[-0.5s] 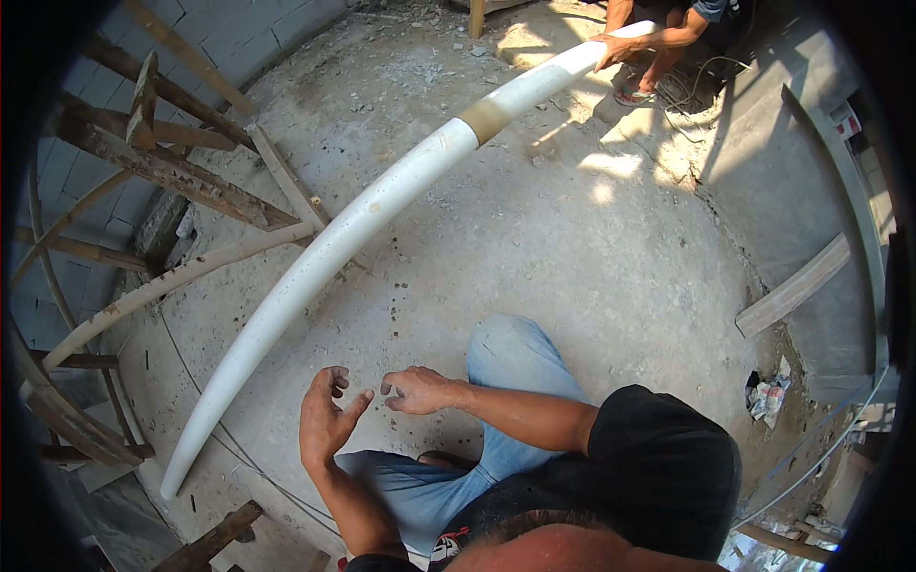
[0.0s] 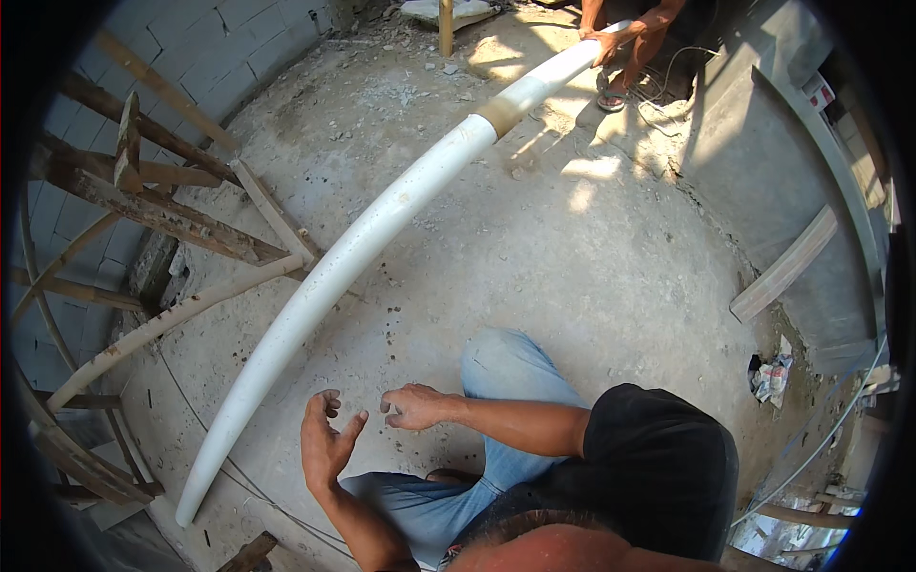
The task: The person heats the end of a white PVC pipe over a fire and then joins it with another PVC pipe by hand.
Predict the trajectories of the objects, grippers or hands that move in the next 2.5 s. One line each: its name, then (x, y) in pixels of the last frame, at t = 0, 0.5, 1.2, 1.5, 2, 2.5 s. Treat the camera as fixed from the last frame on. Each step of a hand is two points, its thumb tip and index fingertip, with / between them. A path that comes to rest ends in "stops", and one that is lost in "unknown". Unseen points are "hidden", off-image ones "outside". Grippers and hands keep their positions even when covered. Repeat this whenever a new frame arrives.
right hand: (391, 423)/(388, 410) (388, 414)/(386, 401) (383, 404)/(382, 389) stops

